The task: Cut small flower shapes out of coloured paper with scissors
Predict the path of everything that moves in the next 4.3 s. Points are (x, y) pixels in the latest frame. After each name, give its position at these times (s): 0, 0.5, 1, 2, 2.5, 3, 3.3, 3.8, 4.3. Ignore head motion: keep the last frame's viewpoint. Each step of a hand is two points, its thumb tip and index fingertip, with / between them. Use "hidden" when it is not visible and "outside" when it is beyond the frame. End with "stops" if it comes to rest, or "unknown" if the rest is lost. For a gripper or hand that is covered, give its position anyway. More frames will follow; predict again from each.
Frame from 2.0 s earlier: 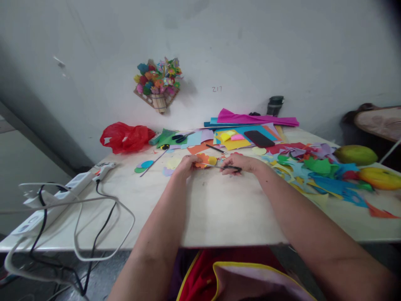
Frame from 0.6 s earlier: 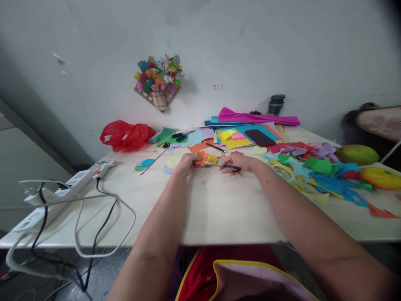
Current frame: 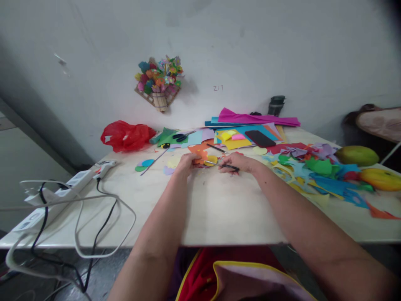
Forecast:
black-handled scissors: (221, 165) (224, 163) (219, 151) (222, 150) (222, 150) (220, 151) (214, 160) stops
orange paper flower: (200, 157) (196, 154) (205, 154) (207, 155) (208, 155) (201, 153) (197, 151) (197, 152) (202, 152)
left hand: (200, 157)/(200, 156) (195, 153)/(194, 152) (206, 155)/(202, 155) (210, 154)/(206, 155) (210, 155)/(206, 156) (203, 152)/(201, 154) (197, 151)/(196, 151) (198, 151)/(197, 151) (202, 151)/(199, 152)
right hand: (217, 173)/(219, 171) (222, 171)/(223, 169) (210, 158)/(214, 152) (215, 154)/(219, 150) (215, 155)/(217, 150) (212, 157)/(216, 155) (207, 162)/(213, 165) stops

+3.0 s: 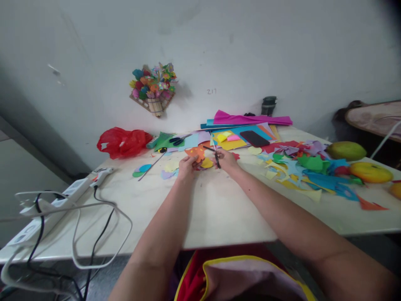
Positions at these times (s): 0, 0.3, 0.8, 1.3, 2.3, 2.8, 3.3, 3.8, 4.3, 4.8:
black-handled scissors: (216, 153) (210, 162) (211, 163) (210, 162) (211, 162) (211, 162) (210, 162) (210, 162) (211, 159) (218, 151)
right hand: (208, 159)/(212, 157) (203, 165)/(210, 167) (203, 165)/(209, 168) (204, 163)/(208, 168) (204, 162)/(209, 168) (204, 162)/(209, 168) (205, 162)/(207, 168) (205, 163)/(207, 168) (205, 161)/(208, 163) (209, 156)/(212, 151)

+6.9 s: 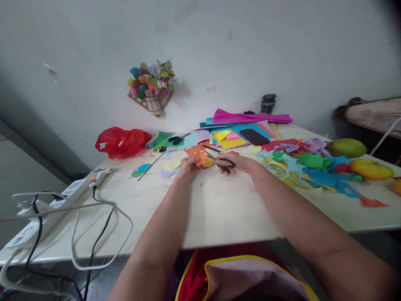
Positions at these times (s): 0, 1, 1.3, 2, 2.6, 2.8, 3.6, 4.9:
black-handled scissors: (217, 161) (217, 162) (217, 162) (218, 162) (217, 162) (217, 162) (224, 148) (216, 151)
right hand: (214, 163)/(218, 167) (213, 164)/(218, 169) (213, 165)/(219, 169) (214, 167)/(219, 168) (213, 165)/(219, 167) (214, 164)/(217, 167) (219, 157)/(220, 151) (212, 159)/(213, 152)

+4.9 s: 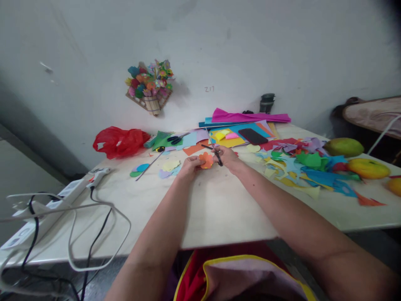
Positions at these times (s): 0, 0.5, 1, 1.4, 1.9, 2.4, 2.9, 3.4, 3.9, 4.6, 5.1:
black-handled scissors: (215, 150) (214, 158) (217, 163) (216, 165) stops
orange paper flower: (206, 161) (193, 153) (191, 154) (192, 155) stops
left hand: (206, 161)/(200, 163) (192, 154)/(189, 154) (190, 155)/(187, 155) (191, 156)/(190, 154) stops
right hand: (211, 159)/(212, 152) (207, 161)/(214, 163) (214, 170)/(219, 170) (214, 174)/(217, 171) (212, 175)/(216, 171) (211, 175)/(215, 171) (211, 174)/(215, 171) stops

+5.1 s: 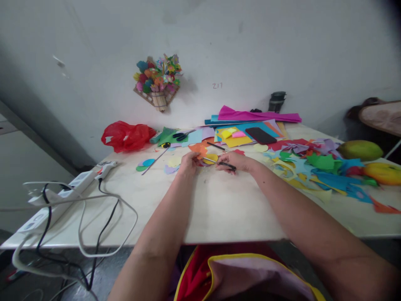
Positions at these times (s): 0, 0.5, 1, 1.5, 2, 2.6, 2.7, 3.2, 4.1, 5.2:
black-handled scissors: (219, 163) (222, 159) (226, 156) (221, 148) (218, 147) (218, 148) (219, 148) (220, 148) (219, 148) (219, 157)
left hand: (199, 153)/(198, 150) (195, 152)/(194, 147) (197, 152)/(195, 149) (200, 151)/(198, 149) (207, 152)/(204, 151) (205, 151)/(202, 151) (204, 151)/(201, 150) (207, 152)/(203, 151) (205, 151)/(202, 151) (199, 151)/(197, 148)
right hand: (214, 170)/(218, 169) (220, 168)/(221, 166) (222, 163)/(228, 163) (213, 157)/(218, 152) (209, 156)/(216, 151) (212, 157)/(215, 150) (212, 158)/(216, 151) (212, 155)/(217, 149) (212, 156)/(216, 149) (213, 160)/(219, 163)

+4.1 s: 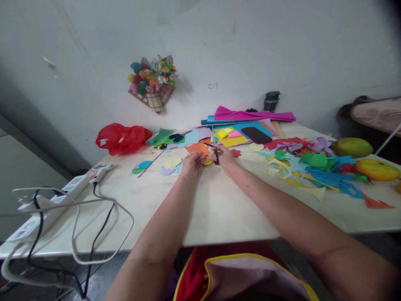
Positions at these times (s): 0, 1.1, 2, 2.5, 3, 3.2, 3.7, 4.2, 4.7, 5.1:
black-handled scissors: (215, 149) (215, 157) (216, 159) (215, 159) (216, 159) (216, 159) (215, 159) (218, 158) (218, 161) (218, 162)
right hand: (208, 157)/(212, 150) (209, 161)/(215, 163) (210, 163)/(216, 165) (210, 163)/(215, 165) (209, 163)/(215, 165) (209, 163)/(215, 165) (209, 163)/(215, 165) (213, 162)/(218, 164) (214, 166)/(219, 167) (214, 166)/(218, 167)

